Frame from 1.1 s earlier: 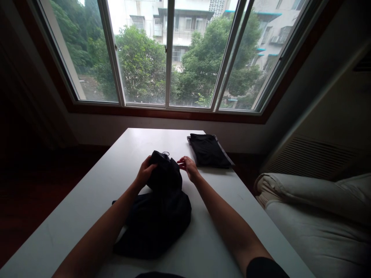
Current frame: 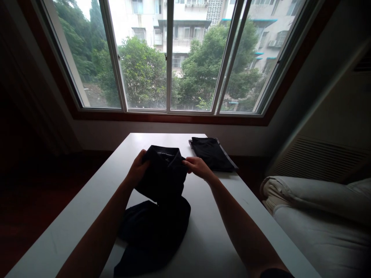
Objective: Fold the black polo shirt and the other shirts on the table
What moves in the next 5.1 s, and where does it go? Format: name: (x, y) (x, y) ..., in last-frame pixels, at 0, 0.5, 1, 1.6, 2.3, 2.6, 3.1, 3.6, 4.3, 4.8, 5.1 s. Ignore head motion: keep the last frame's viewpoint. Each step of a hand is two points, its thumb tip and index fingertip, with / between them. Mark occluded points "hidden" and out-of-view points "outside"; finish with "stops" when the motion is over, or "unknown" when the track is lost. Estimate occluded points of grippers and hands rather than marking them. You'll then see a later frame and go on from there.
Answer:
left hand: (153, 160)/(149, 160) (149, 158)/(147, 159) (153, 160)/(150, 165) (154, 160)/(152, 165) (155, 161)/(154, 165) (156, 162)/(157, 162) (156, 162)/(157, 162) (155, 161)/(155, 163) stops
right hand: (182, 162)/(187, 168) (204, 156)/(201, 156) (190, 166)/(187, 160) (192, 162)/(188, 163) (197, 152)/(198, 155) (196, 154)/(197, 156) (196, 154)/(197, 156) (194, 156)/(194, 156) (194, 156)/(194, 156) (193, 157)/(193, 156) (190, 167)/(190, 159)

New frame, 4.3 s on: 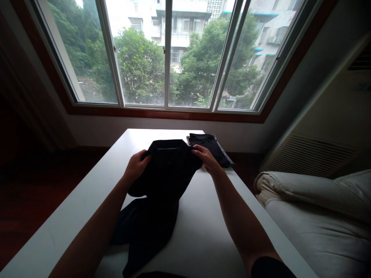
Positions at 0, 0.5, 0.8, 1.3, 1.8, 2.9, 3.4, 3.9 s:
black polo shirt: (161, 199) (161, 199) (160, 199) (159, 200) (160, 201) (173, 127) (198, 107) (213, 95)
left hand: (153, 155)/(153, 157) (153, 155)/(153, 157) (150, 154)/(151, 156) (155, 159)/(153, 164) (155, 179)/(152, 177) unknown
right hand: (191, 151)/(191, 151) (191, 152)/(191, 151) (188, 161)/(188, 153) (198, 155)/(197, 155) (197, 152)/(198, 155) (279, 52)/(281, 51) unknown

